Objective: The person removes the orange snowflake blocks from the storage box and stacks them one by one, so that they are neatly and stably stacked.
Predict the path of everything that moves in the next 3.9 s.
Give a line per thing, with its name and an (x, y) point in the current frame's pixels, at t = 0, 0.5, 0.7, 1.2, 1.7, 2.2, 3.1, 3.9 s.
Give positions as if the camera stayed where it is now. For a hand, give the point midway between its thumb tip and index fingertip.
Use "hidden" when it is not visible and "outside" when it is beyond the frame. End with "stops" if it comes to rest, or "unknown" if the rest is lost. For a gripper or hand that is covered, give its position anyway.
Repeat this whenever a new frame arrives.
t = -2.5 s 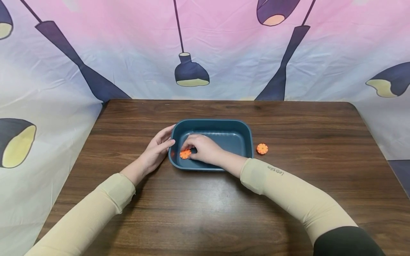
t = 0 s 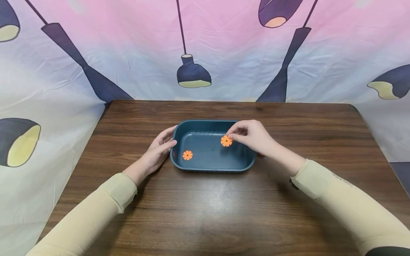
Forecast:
orange snowflake block: (227, 141) (248, 139) (256, 139) (264, 146) (264, 148) stops
right hand: (223, 137) (246, 135) (253, 135) (261, 141) (261, 144) (261, 143) (260, 143) (245, 130)

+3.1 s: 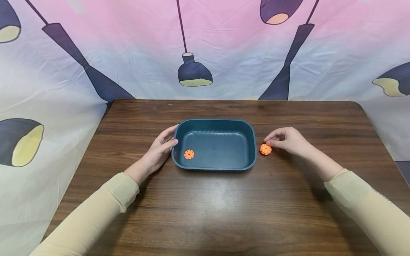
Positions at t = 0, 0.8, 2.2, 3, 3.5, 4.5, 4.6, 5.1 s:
right hand: (262, 142) (246, 129) (190, 147) (184, 151) (182, 153) (183, 154) (183, 154) (188, 148)

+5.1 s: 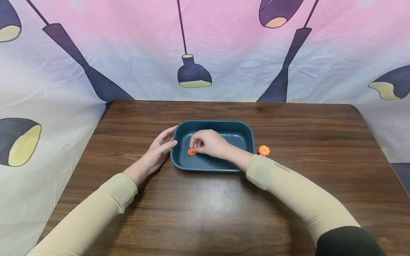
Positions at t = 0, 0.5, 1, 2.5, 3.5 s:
orange snowflake block: (192, 151) (201, 145) (224, 138) (265, 148) (265, 150)
right hand: (187, 149) (196, 142) (220, 135) (262, 144) (261, 147)

